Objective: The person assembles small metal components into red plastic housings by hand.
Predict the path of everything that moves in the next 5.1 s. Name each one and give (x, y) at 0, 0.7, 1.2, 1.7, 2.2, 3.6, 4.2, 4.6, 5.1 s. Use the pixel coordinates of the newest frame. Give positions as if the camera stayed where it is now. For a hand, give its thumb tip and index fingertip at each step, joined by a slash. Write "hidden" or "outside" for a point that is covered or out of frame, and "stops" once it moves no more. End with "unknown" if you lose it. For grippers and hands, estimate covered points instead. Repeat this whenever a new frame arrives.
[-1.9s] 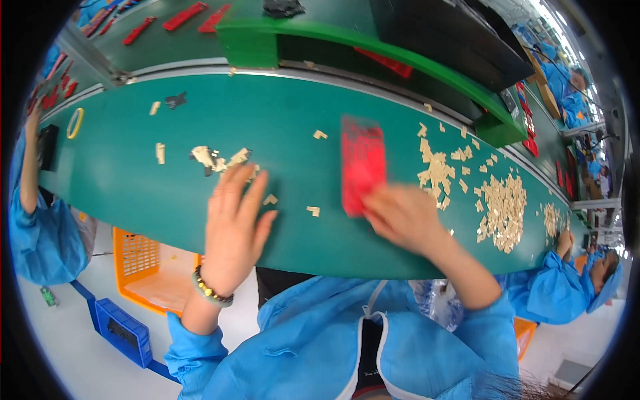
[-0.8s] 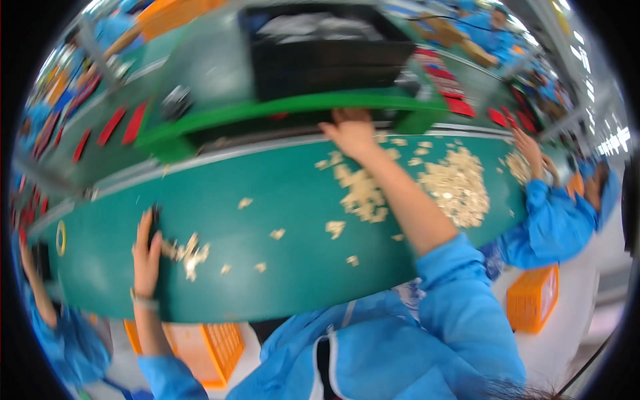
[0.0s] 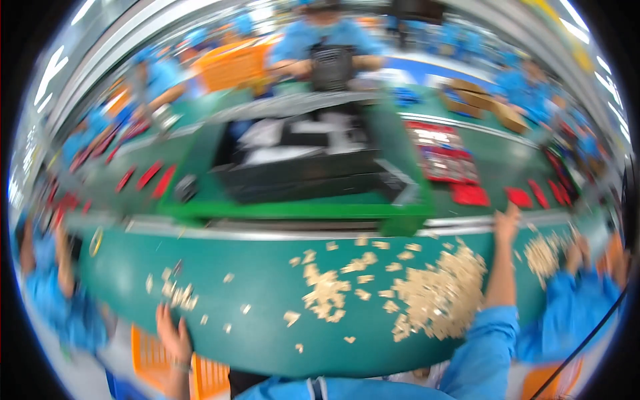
black cardboard box: (298, 155) (298, 155) (298, 160) (308, 163) (309, 164) (308, 150) (304, 156) stops
left hand: (179, 322)/(166, 305) (191, 320)/(172, 301) (227, 217)/(231, 193) (246, 168)/(258, 163) (275, 149)/(279, 139) (255, 156)/(249, 145) (238, 261)/(236, 216) (199, 312)/(191, 294) (216, 315)/(201, 297)
right hand: (498, 213)/(510, 202) (506, 219)/(516, 215) (370, 176)/(355, 165) (359, 148)/(336, 138) (330, 161)/(315, 132) (299, 185)/(315, 170) (338, 332)/(327, 323) (344, 365)/(335, 337) (344, 366)/(341, 331)

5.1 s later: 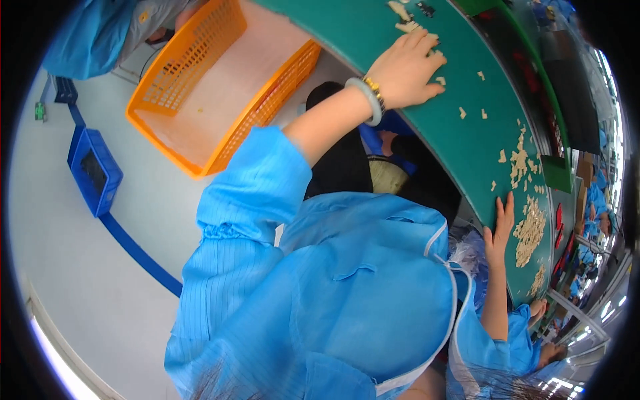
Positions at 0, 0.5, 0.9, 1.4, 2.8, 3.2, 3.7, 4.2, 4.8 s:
large clear plastic bag: hidden hidden hidden hidden (431, 77) (511, 142) (503, 148) (525, 135) (543, 147)
left hand: (440, 86)/(444, 57) (423, 92)/(432, 71) (422, 91)/(431, 74) (355, 146)/(361, 142) (401, 108)/(403, 77) (497, 124)/(482, 129) (458, 164)/(459, 168) (512, 158)/(505, 164) (542, 169)/(529, 173)
right hand: (486, 226)/(500, 197) (479, 227)/(493, 202) (475, 229)/(488, 204) (473, 222)/(495, 199) (511, 208)/(520, 175) (530, 154)/(528, 134) (487, 177)/(504, 149) (516, 169)/(524, 153) (557, 172)/(561, 166)

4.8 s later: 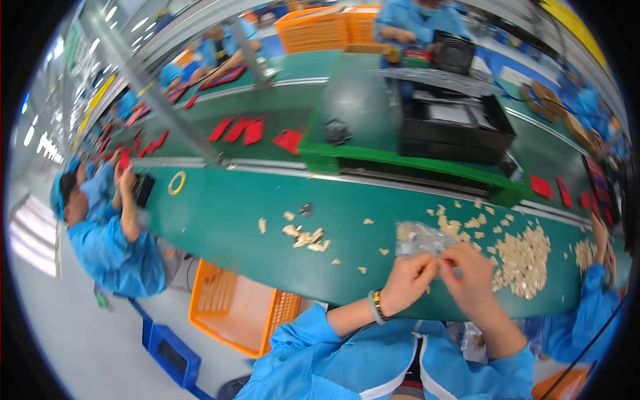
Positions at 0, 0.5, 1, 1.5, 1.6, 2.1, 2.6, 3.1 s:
clear plastic tray: (440, 80) (440, 80) (440, 80) (440, 80) (440, 80) (446, 81) (452, 82) (458, 83)
large clear plastic bag: (424, 248) (447, 223) (472, 227) (451, 236) (451, 244) (568, 268) hidden hidden
bundle of small labelled parts bags: hidden hidden (462, 229) (437, 254) (435, 259) (545, 347) (570, 338) (552, 163)
left hand: (438, 261)/(429, 275) (478, 270)/(467, 277) (435, 194)/(436, 184) (449, 209)/(445, 208) (449, 208)/(445, 208) (538, 245)/(539, 249) (458, 361)/(468, 361) (407, 86)/(415, 66)
right hand: (451, 253)/(449, 246) (433, 238)/(437, 191) (469, 244)/(471, 176) (440, 246)/(431, 224) (447, 255)/(439, 230) (544, 356)/(548, 336) (566, 351)/(570, 341) (546, 182)/(568, 162)

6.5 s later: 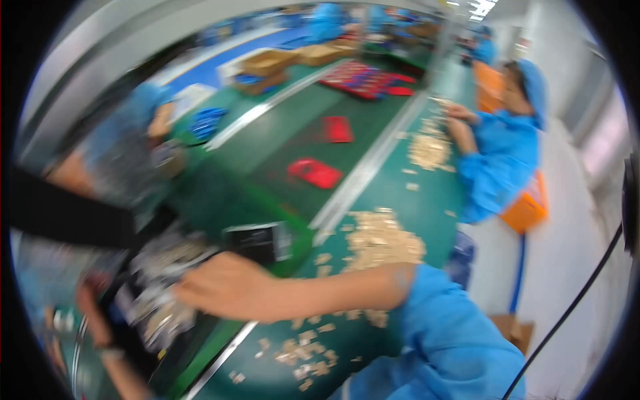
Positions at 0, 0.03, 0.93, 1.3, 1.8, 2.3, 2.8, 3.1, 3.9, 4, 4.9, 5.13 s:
clear plastic tray: (80, 235) (92, 229) (99, 211) (100, 216) (124, 207) stops
bundle of small labelled parts bags: (162, 290) (166, 287) (179, 299) stops
small pile of beige metal components: (305, 355) (305, 355) (305, 355) (305, 355) (305, 355) (305, 355) (297, 355) (308, 316) (316, 372) hidden hidden hidden
left hand: (81, 283)/(96, 275) (86, 280)/(102, 276) (91, 277)/(108, 277) (92, 301)/(92, 271) (163, 345)/(152, 315) (198, 394)/(187, 379) outside outside outside outside outside outside
right hand: (208, 301)/(182, 287) (213, 301)/(186, 285) (231, 318)/(206, 282) (247, 321)/(212, 282) (318, 250)/(312, 218) (420, 215)/(427, 190) (336, 394)/(307, 396) (331, 348)/(305, 336) (246, 360)/(231, 362) (210, 357)/(196, 361) outside outside

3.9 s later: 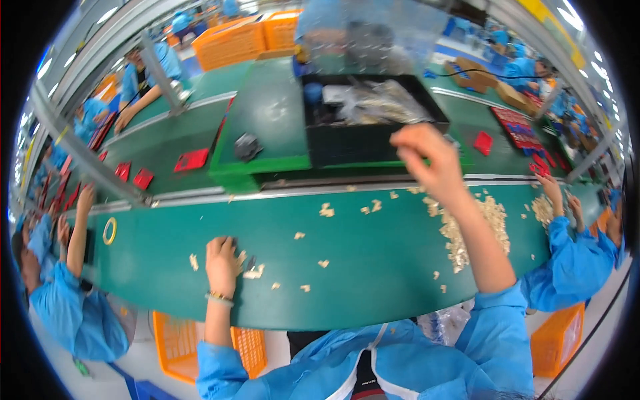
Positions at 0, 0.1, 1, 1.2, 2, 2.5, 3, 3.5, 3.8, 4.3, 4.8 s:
small clear parts bag: hidden hidden (385, 223) (352, 276) (363, 253) (359, 248) (341, 237) (288, 240) (270, 238) (219, 229) (242, 250)
left hand: (233, 249)/(230, 240) (231, 248)/(230, 240) (368, 254)/(358, 206) (340, 271)/(341, 269) (368, 253)/(373, 259) (383, 266)/(378, 273) (361, 269)/(360, 262) (269, 241)/(273, 247) (259, 242)/(263, 244) (200, 229)/(199, 224) (226, 257)/(225, 250)
right hand: (403, 159)/(398, 148) (387, 132)/(382, 121) (411, 210)/(404, 200) (371, 267)/(368, 254) (376, 264)/(374, 257) (384, 244)/(385, 241) (356, 253)/(347, 235) (303, 255)/(296, 246) (289, 243)/(280, 236) (270, 248)/(271, 232) (365, 152)/(360, 136)

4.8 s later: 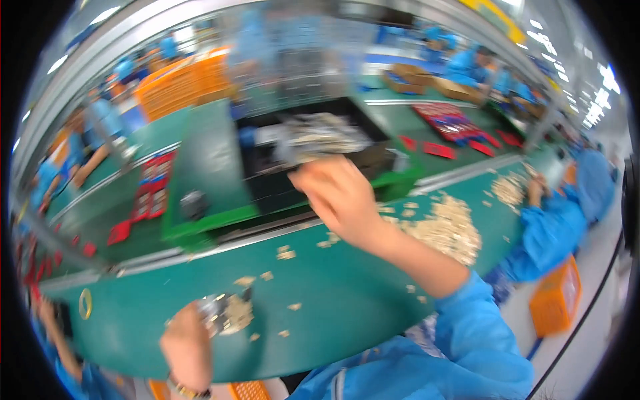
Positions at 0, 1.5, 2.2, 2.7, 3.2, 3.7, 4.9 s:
small clear parts bag: (210, 312) (395, 288) stops
small clear parts bag: hidden (347, 264) (405, 227) (414, 234) (415, 230) (412, 242) (308, 300)
left hand: (196, 324)/(193, 318) (358, 272)/(355, 280) (419, 231)/(412, 236) (420, 231)/(411, 239) (419, 226)/(412, 236) (419, 248)/(411, 257) (291, 304)/(285, 308)
right hand: (302, 194)/(293, 180) (355, 284)/(349, 259) (419, 245)/(414, 229) (535, 146)/(555, 126) (436, 225)/(431, 212) (421, 258)/(415, 248) (310, 302)/(293, 295)

